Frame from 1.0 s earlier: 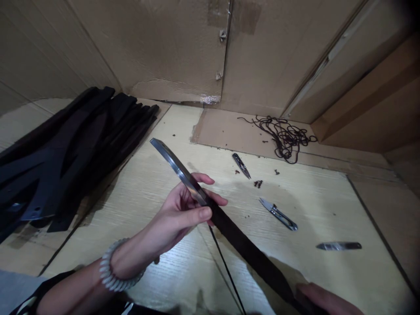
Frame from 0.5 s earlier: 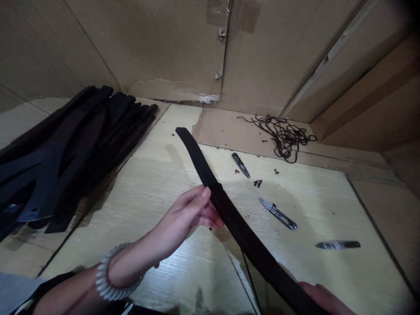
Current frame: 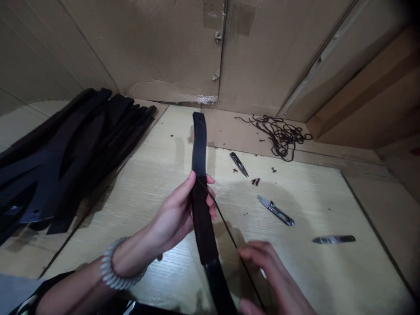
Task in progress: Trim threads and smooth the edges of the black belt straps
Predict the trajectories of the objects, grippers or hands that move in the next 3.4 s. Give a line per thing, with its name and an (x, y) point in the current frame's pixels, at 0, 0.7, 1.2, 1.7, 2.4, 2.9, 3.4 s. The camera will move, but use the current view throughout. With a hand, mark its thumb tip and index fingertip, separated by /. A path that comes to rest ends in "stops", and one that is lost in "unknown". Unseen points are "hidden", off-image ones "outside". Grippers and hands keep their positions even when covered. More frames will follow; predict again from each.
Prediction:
black belt strap with loose thread: (204, 224) (227, 221) (241, 241) (239, 250) (235, 223) (232, 220) (264, 220)
metal thread snips: (276, 211) (276, 211) (276, 211) (276, 211) (276, 211) (283, 217) hidden
left hand: (195, 173)/(213, 183) (217, 160)/(242, 171) (274, 174)/(297, 214) (276, 211)/(278, 237) (278, 241)/(261, 240) (272, 249)/(250, 244) (243, 222)/(243, 234)
right hand: (238, 286)/(236, 241) (252, 199)/(243, 213) (298, 225)/(293, 233) (293, 247)/(290, 258) (274, 256)/(271, 269) (282, 219)/(278, 209) (280, 206)/(272, 212)

